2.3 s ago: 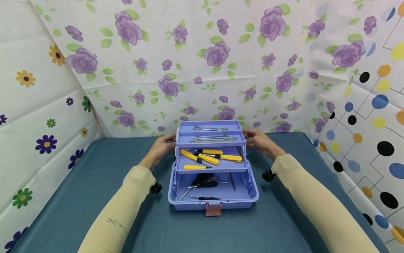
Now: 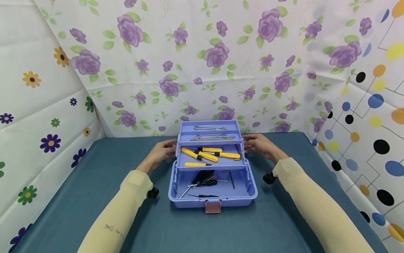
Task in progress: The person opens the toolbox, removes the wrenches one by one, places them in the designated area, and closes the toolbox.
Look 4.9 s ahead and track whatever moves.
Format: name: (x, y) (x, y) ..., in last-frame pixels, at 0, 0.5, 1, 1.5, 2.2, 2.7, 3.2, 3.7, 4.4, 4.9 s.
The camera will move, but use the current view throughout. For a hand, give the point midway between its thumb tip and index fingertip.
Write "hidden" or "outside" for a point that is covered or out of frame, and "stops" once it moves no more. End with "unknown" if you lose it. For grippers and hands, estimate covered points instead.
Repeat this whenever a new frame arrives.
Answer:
left hand: (175, 143) (173, 142) (173, 141) (172, 140) (173, 137) (173, 134) (175, 132) (176, 131) (186, 124) (192, 126)
right hand: (240, 138) (240, 138) (242, 137) (241, 136) (239, 138) (239, 153) (244, 157) (248, 154) (247, 163) (246, 165)

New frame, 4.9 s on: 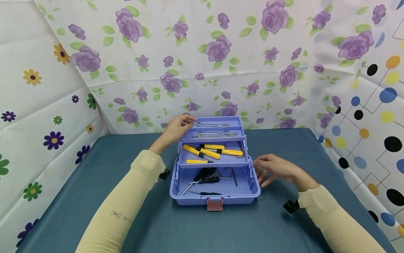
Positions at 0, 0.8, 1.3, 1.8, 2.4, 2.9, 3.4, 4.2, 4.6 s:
left hand: (193, 123) (197, 124) (198, 122) (206, 126) (212, 129) (214, 134) stops

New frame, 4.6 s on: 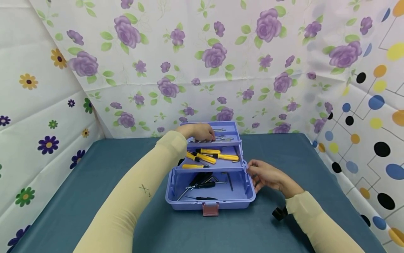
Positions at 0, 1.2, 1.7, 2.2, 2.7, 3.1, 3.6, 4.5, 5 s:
large silver open-end wrench: (211, 139) (211, 140) (212, 140) (211, 140) (211, 140) (211, 140) (211, 139) (211, 133) (206, 121)
left hand: (212, 139) (212, 139) (213, 141) (212, 140) (214, 141) (213, 140) (212, 140) (210, 132) (205, 119)

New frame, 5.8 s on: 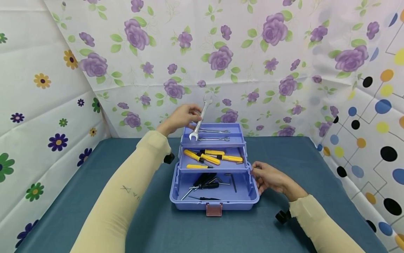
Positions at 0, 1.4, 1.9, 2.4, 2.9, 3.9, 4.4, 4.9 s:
large silver open-end wrench: (200, 120) (171, 124) (165, 127) (159, 133) (153, 138) (142, 148) (137, 151) (132, 156)
left hand: (200, 116) (171, 120) (165, 123) (159, 127) (153, 132) (142, 142) (137, 145) (132, 152)

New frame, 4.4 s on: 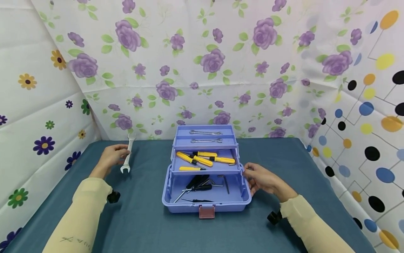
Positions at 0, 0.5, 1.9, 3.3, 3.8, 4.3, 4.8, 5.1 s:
large silver open-end wrench: (128, 153) (124, 158) (121, 163) stops
left hand: (129, 147) (123, 154) (120, 160) (121, 154) (138, 140) (159, 124) (174, 119) (183, 125)

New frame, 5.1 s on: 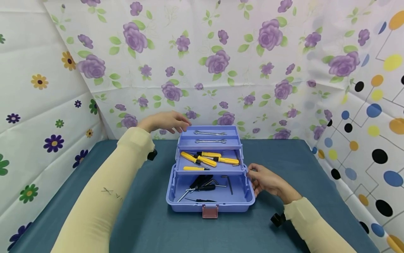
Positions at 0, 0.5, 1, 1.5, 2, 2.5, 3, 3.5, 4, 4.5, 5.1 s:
left hand: (188, 126) (201, 130) (210, 134) (212, 138) (213, 139) (215, 140) (216, 143) (215, 143) (215, 143) stops

